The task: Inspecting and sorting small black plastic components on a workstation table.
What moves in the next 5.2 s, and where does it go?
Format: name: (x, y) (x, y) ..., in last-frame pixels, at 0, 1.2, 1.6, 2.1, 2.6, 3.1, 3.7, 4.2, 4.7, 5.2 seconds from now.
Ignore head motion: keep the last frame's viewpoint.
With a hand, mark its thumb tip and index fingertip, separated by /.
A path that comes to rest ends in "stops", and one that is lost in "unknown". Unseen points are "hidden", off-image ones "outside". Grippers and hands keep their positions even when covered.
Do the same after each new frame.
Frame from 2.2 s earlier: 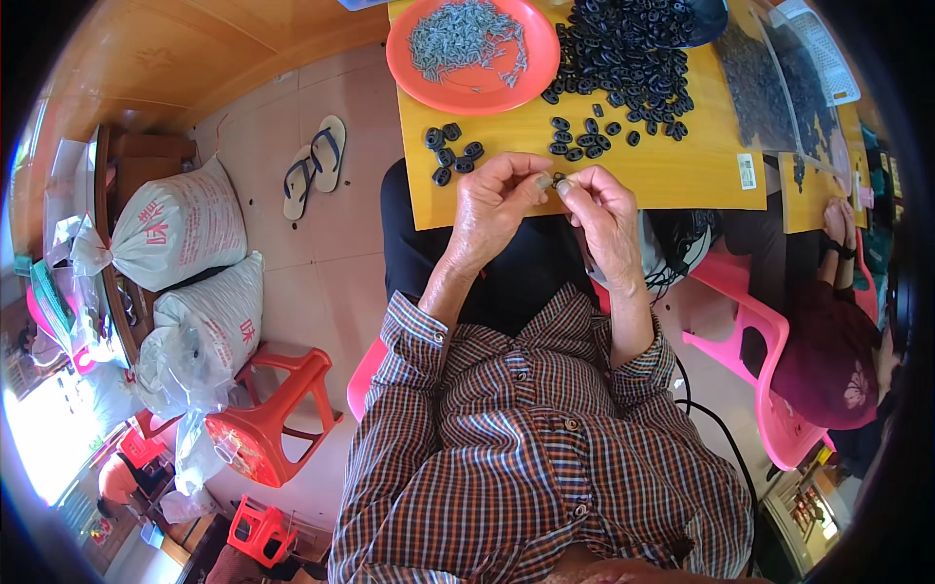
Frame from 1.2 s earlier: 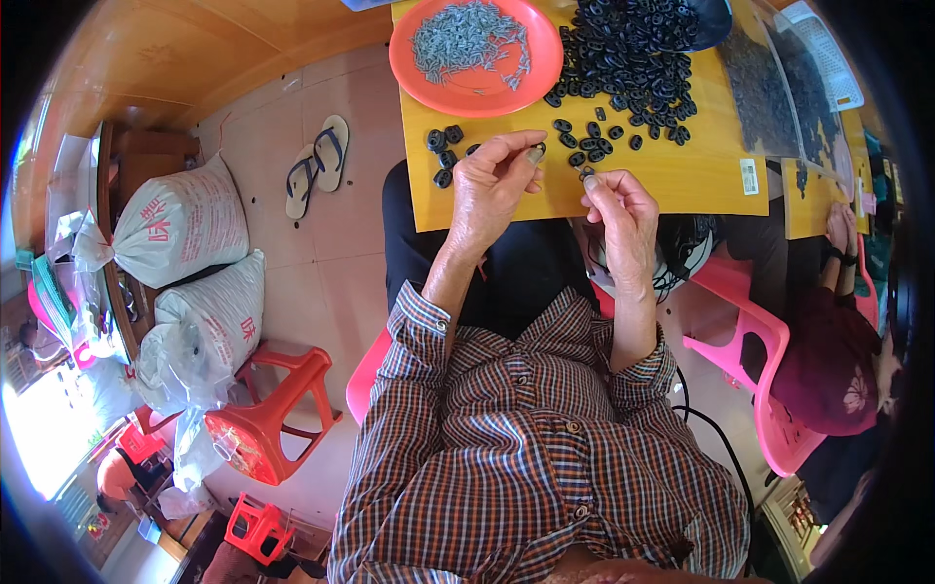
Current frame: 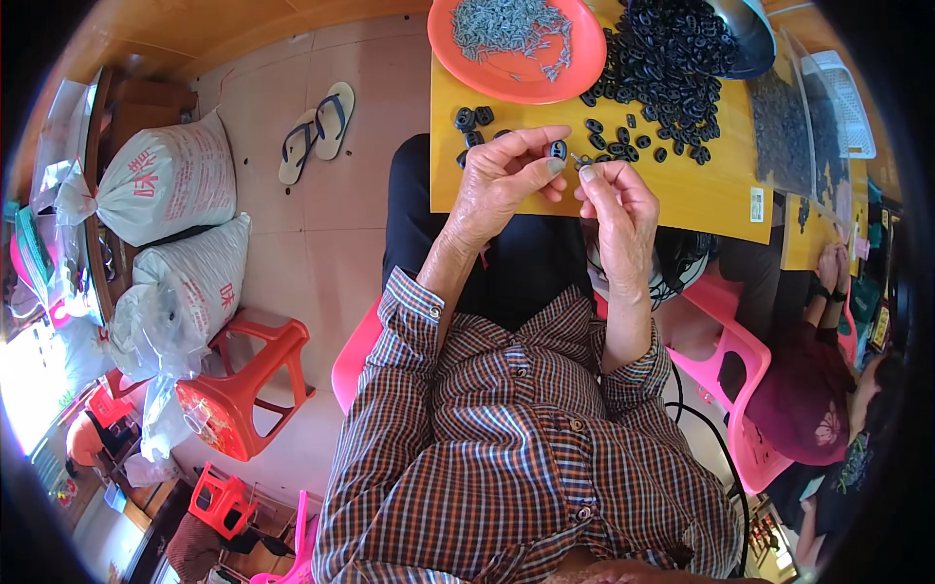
left hand: (555, 162)/(562, 133) (558, 165)/(564, 139) (553, 164)/(562, 142) (563, 162)/(568, 148) (566, 165)/(566, 153) (548, 151)/(559, 133) (551, 163)/(563, 136) (558, 170)/(568, 145) stops

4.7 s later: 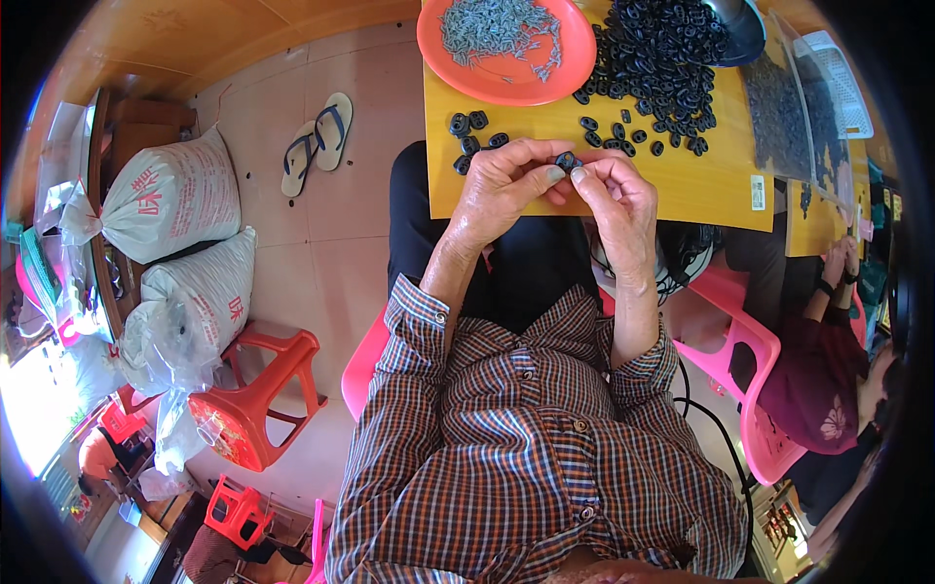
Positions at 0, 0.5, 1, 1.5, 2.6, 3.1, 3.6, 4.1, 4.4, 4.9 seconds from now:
black oval plastic shell: (573, 164) (571, 163) (570, 171) (572, 180) (520, 159) (516, 153) stops
black oval plastic shell: (564, 161) (563, 161) (566, 169) (569, 178) (520, 159) (516, 153) stops
black oval plastic shell: (625, 115) (625, 115) (625, 115) (625, 115) (625, 115) (626, 114) (633, 128) (629, 155) (621, 160) (616, 159)
left hand: (558, 174)/(567, 149) (555, 172)/(565, 150) (556, 178)/(569, 157) (558, 182)/(575, 166) (513, 171)/(513, 152) (505, 168)/(505, 143) (533, 175)/(533, 156) (510, 109)/(509, 94) (509, 89)/(523, 72) (500, 93)/(525, 76)
right hand: (580, 174)/(578, 177) (576, 174)/(573, 178) (578, 179)/(583, 169) (579, 184)/(582, 176) (633, 167)/(636, 161) (626, 120)/(633, 119) (628, 130)/(630, 130) (628, 162)/(627, 150) (618, 166)/(618, 154) (615, 168)/(612, 156)

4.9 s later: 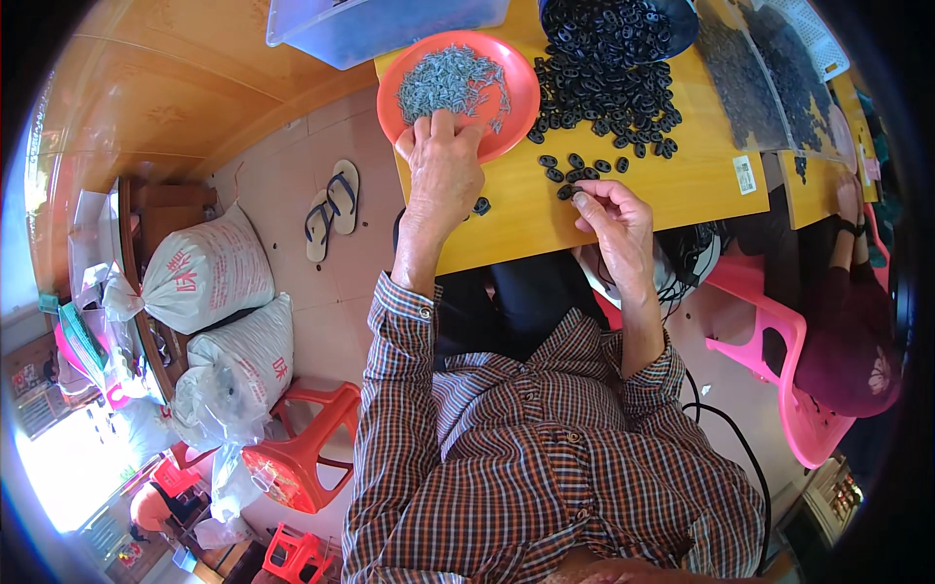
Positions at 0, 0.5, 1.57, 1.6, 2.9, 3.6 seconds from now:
black oval plastic shell: (576, 191) (569, 193) (566, 194) (565, 196) (550, 214) (547, 220)
small grey pin: hidden hidden (516, 171) (520, 176) (543, 210) (544, 216)
left hand: (463, 152)/(483, 130) (490, 160)/(489, 149) (503, 178)/(511, 158) (511, 185)/(515, 164) (534, 213)/(536, 193) (533, 217)/(536, 203)
right hand: (581, 197)/(579, 185) (580, 197)/(577, 188) (575, 203)/(573, 191) (575, 203)/(571, 191) (560, 218)/(557, 212) (556, 223)/(554, 219)

